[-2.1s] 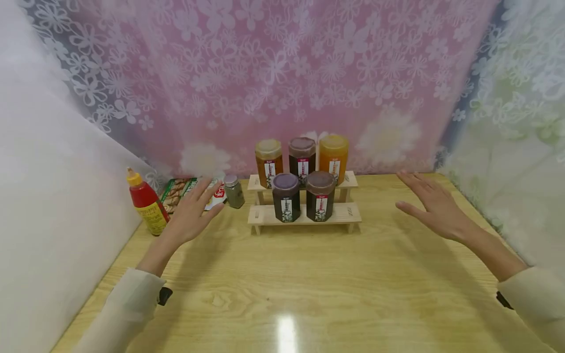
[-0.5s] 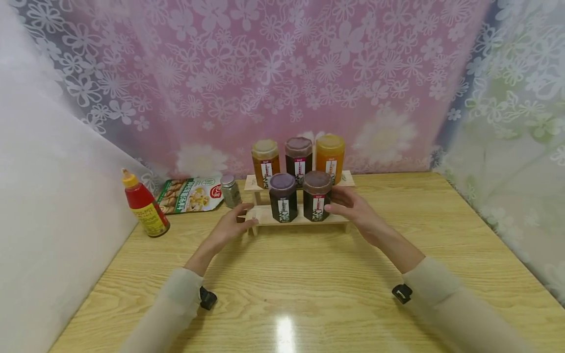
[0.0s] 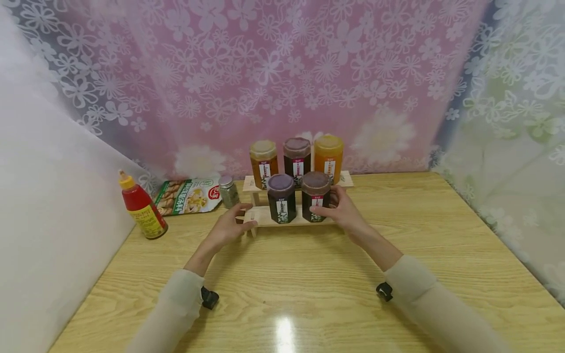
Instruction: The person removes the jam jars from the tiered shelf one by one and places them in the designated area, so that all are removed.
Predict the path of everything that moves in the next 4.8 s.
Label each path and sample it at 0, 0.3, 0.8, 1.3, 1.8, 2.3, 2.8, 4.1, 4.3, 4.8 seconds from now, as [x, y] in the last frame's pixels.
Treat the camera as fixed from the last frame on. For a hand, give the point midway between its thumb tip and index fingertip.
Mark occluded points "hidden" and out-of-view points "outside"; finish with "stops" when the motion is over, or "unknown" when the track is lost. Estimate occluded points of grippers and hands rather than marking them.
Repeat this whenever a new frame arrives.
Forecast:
dark red jam jar: [315, 197] [316, 197] [324, 201] [333, 204] [352, 203] [376, 202] [402, 207] [419, 197] stops
right hand: [323, 198] [322, 196] [328, 198] [338, 201] [356, 200] [379, 198] [405, 202] [421, 195] [424, 193] [435, 178]

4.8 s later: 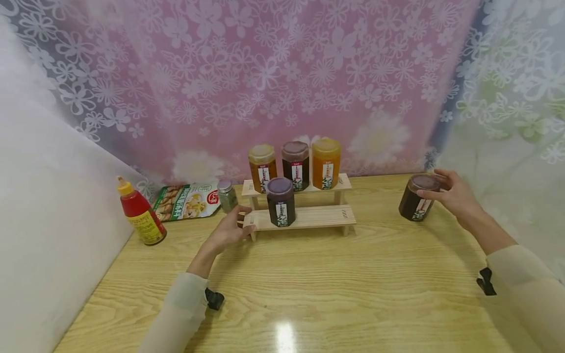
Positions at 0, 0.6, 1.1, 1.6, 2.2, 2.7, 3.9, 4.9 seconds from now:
dark purple jam jar: [281, 202] [281, 202] [281, 202] [281, 202] [281, 201] [281, 202] [317, 212] [377, 199]
right hand: [431, 178] [371, 187] [328, 204] [302, 206] [286, 204] [286, 203] [318, 209] [376, 196]

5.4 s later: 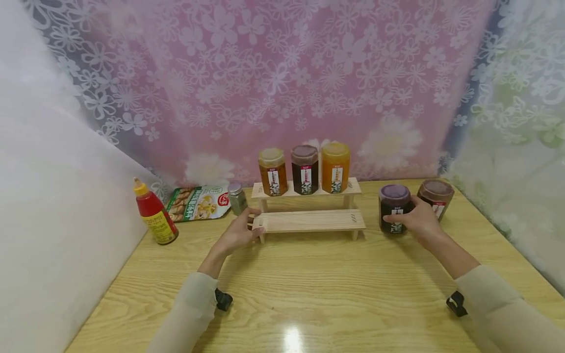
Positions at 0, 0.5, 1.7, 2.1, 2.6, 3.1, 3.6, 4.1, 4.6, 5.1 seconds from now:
bright orange jam jar: [335, 168] [335, 168] [335, 168] [335, 168] [335, 168] [337, 168] [341, 173] [350, 182] [363, 200] [391, 214]
right hand: [399, 204] [399, 202] [397, 187] [392, 171] [355, 167] [339, 162] [342, 168] [351, 177] [364, 193] [393, 209]

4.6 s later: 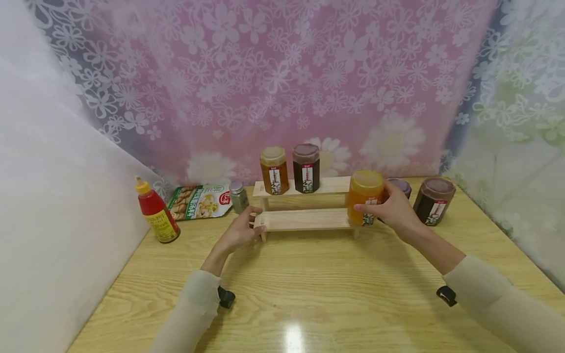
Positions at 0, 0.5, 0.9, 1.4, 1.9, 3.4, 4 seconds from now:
bright orange jam jar: [365, 198] [393, 213] [424, 225] [441, 227] [447, 228] [453, 228] [453, 228]
right hand: [365, 191] [394, 207] [426, 219] [441, 223] [449, 227] [419, 179] [351, 169]

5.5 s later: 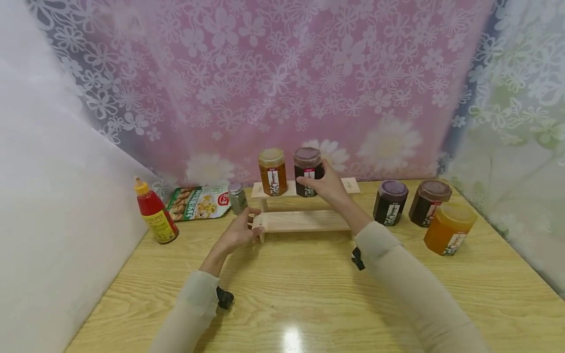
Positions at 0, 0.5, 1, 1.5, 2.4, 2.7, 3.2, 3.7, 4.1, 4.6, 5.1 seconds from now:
dark berry jam jar: [307, 172] [318, 180] [327, 185] [341, 196] [387, 213] [392, 221] [398, 228] [401, 226] stops
right hand: [311, 170] [318, 177] [327, 182] [343, 190] [391, 205] [401, 212] [408, 219] [404, 220] [408, 219] [408, 207] [388, 183]

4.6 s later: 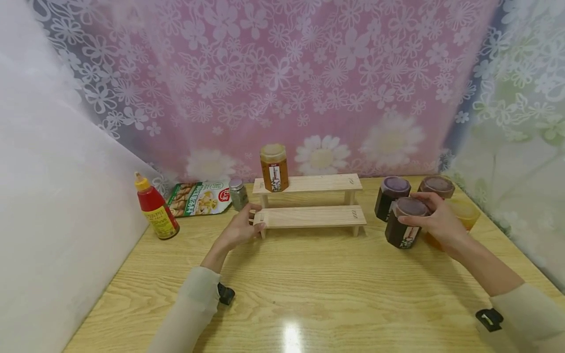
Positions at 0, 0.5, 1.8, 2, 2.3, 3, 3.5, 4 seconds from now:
amber jam jar: [274, 168] [274, 168] [274, 168] [275, 168] [275, 168] [281, 171] [293, 176] [306, 185]
right hand: [411, 204] [391, 179] [294, 165] [286, 165] [278, 164] [285, 167] [295, 175] [308, 183]

